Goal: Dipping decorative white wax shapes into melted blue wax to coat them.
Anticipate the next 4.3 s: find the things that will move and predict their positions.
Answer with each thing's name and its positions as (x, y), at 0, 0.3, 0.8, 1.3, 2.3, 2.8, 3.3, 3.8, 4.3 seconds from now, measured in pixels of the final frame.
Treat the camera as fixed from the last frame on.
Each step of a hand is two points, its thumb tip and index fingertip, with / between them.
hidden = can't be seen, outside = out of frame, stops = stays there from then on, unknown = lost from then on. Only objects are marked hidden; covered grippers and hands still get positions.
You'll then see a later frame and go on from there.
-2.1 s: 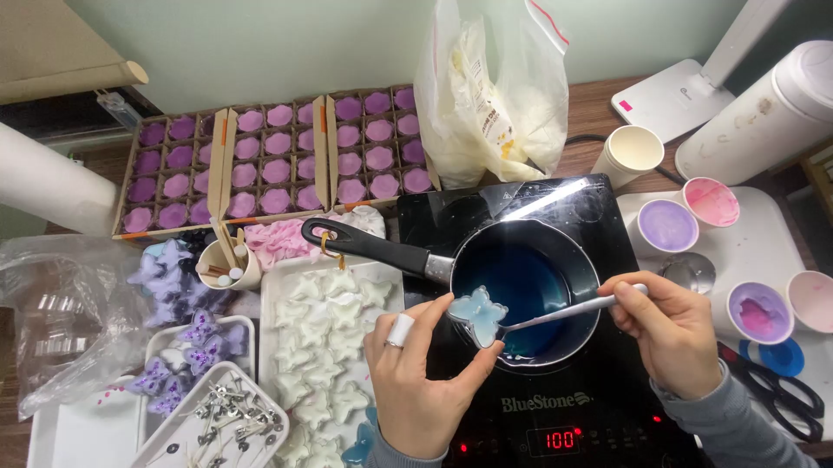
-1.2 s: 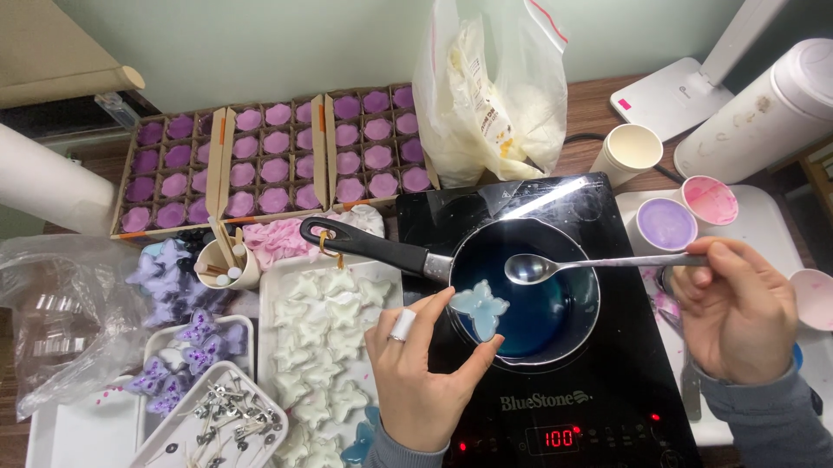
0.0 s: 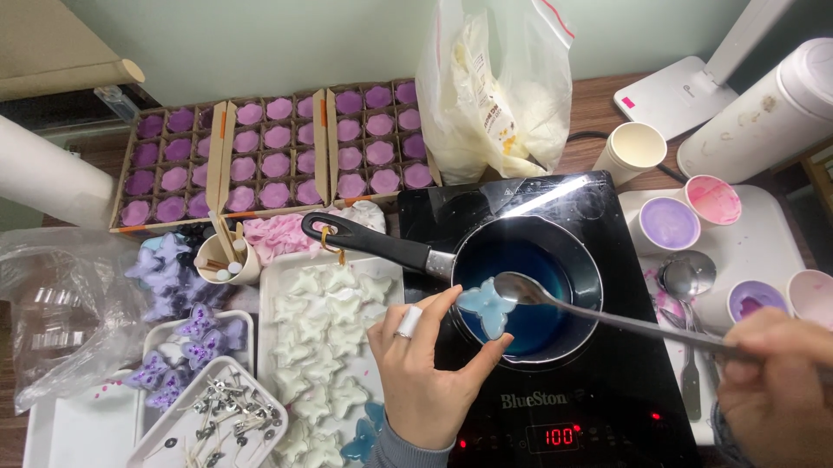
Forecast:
long metal spoon: (625, 324) (629, 263) (561, 302) (572, 295) (621, 289) (627, 318) (606, 275) (568, 311) (585, 276)
right hand: (743, 333)/(743, 336) (756, 260)/(734, 268) (632, 288)/(616, 282) (652, 275)/(630, 275) (748, 277)/(714, 277) (763, 325)/(754, 335) (688, 263)/(670, 262) (631, 292)/(611, 288) (682, 262)/(659, 265)

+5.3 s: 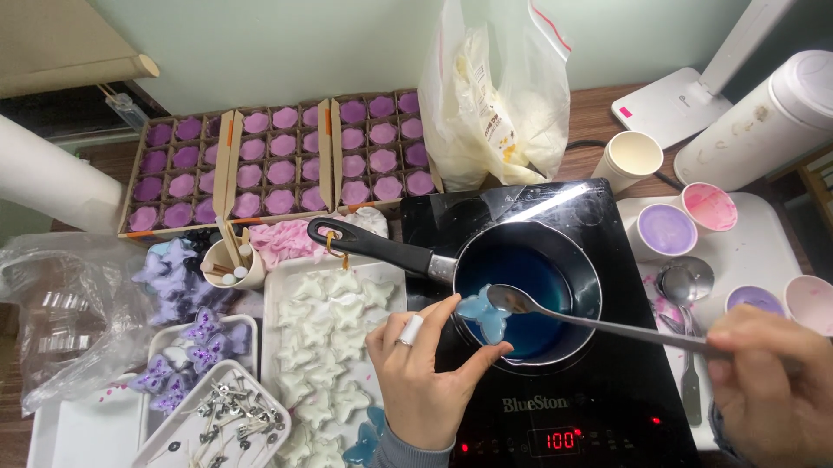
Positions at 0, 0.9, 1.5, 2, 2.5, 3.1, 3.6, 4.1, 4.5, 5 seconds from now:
long metal spoon: (612, 328) (573, 291) (569, 303) (604, 269) (616, 297) (625, 299) (563, 283) (563, 299) (590, 270) (602, 282)
right hand: (724, 334)/(723, 326) (644, 287)/(629, 279) (646, 286)/(623, 286) (717, 260)/(690, 264) (742, 289)/(706, 290) (750, 309)/(750, 287) (626, 281)/(610, 274) (648, 281)/(625, 279) (696, 259)/(670, 263) (719, 267)/(687, 271)

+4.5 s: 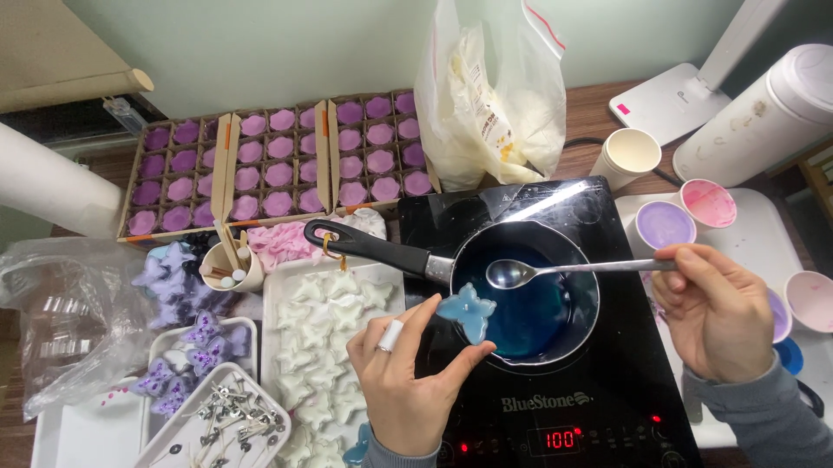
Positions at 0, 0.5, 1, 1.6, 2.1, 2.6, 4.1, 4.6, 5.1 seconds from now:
long metal spoon: (586, 268) (597, 280) (603, 282) (589, 282) (561, 289) (522, 287) stops
blue-coated wax butterfly: (467, 311) (472, 309) (470, 308) (469, 308) (465, 318) (445, 347) (362, 409) (358, 401) (367, 377)
left hand: (491, 352)/(435, 305) (497, 347)/(444, 300) (497, 344)/(442, 298) (494, 349)/(438, 303) (491, 361)/(432, 312) (469, 386)/(411, 337) (385, 445)/(332, 394) (375, 429)/(336, 382) (375, 406)/(345, 362)
right hand: (690, 255)/(665, 260) (713, 263)/(681, 267) (728, 270)/(695, 273) (666, 277)/(650, 269) (622, 297)/(624, 272) (534, 362)/(523, 312) (385, 418)/(338, 372) (382, 406)/(336, 367) (389, 383)/(350, 345)

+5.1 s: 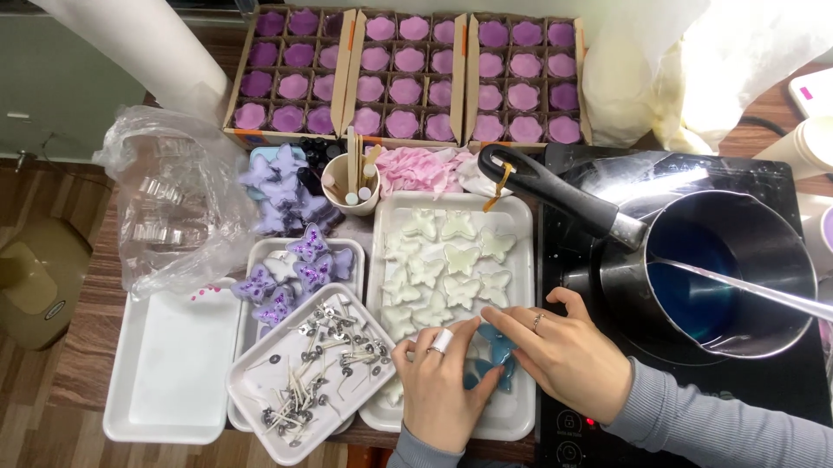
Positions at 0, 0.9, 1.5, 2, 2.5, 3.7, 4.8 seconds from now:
pale wax butterfly: (463, 354) (463, 354) (463, 354) (463, 354) (463, 354) (460, 349) (654, 353)
left hand: (499, 374)/(473, 322) (497, 356)/(472, 309) (496, 355)/(467, 309) (499, 354)/(467, 309) (481, 354)/(451, 314) (461, 379)/(443, 325) (674, 399)/(635, 338)
right hand: (518, 354)/(484, 306) (523, 339)/(492, 303) (523, 341)/(493, 304) (516, 343)/(489, 305) (521, 341)/(484, 306) (474, 366)/(464, 324) outside

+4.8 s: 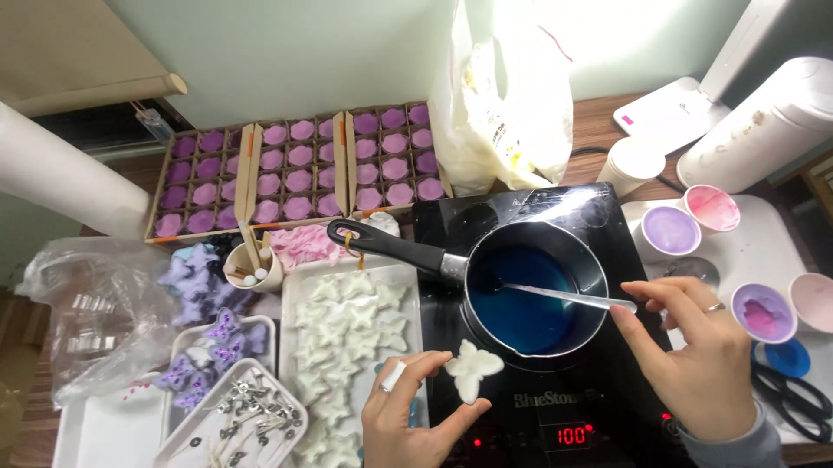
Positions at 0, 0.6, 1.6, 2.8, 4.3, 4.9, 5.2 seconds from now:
long metal spoon: (560, 295) (562, 305) (581, 304) (607, 341) (586, 295) (609, 292) (626, 313)
pale wax butterfly: (472, 369) (469, 359) (471, 330) (501, 306) (475, 308) (497, 304) (497, 303)
left hand: (483, 407)/(445, 359) (482, 394)/(445, 351) (483, 369)/(444, 319) (511, 342)/(474, 296) (485, 343)/(448, 297) (508, 337)/(472, 293) (508, 336)/(472, 291)
right hand: (620, 313)/(631, 287) (608, 316)/(605, 297) (680, 304)/(656, 299) (747, 372)/(744, 369) (684, 291)/(660, 288) (733, 285)/(701, 289) (746, 316)/(719, 317)

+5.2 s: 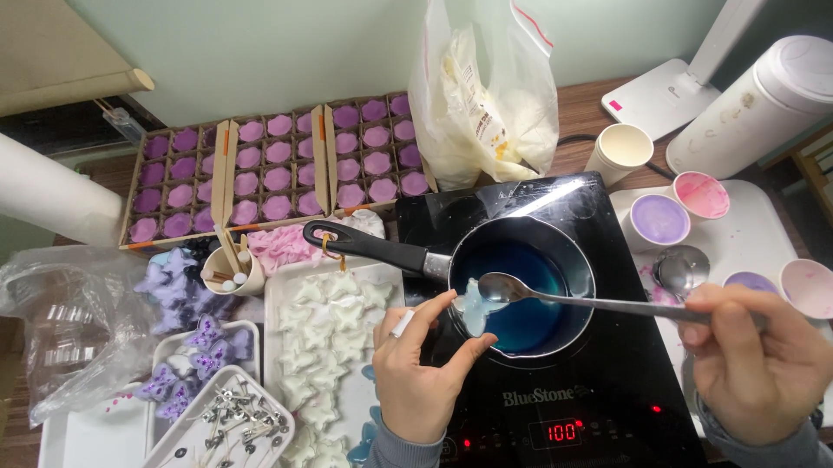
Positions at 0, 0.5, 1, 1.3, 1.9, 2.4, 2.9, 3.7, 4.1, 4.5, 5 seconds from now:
long metal spoon: (609, 304) (611, 275) (564, 298) (555, 308) (593, 264) (589, 282) (587, 327) (555, 305) (552, 300) (586, 266) (591, 279)
right hand: (725, 302)/(699, 304) (744, 278)/(713, 283) (622, 288)/(607, 285) (630, 289)/(608, 290) (707, 252)/(678, 260) (704, 267)/(673, 276) (739, 353)/(721, 346) (614, 289)/(597, 288) (635, 278)/(613, 281) (693, 252)/(667, 259) (710, 263)/(679, 272)

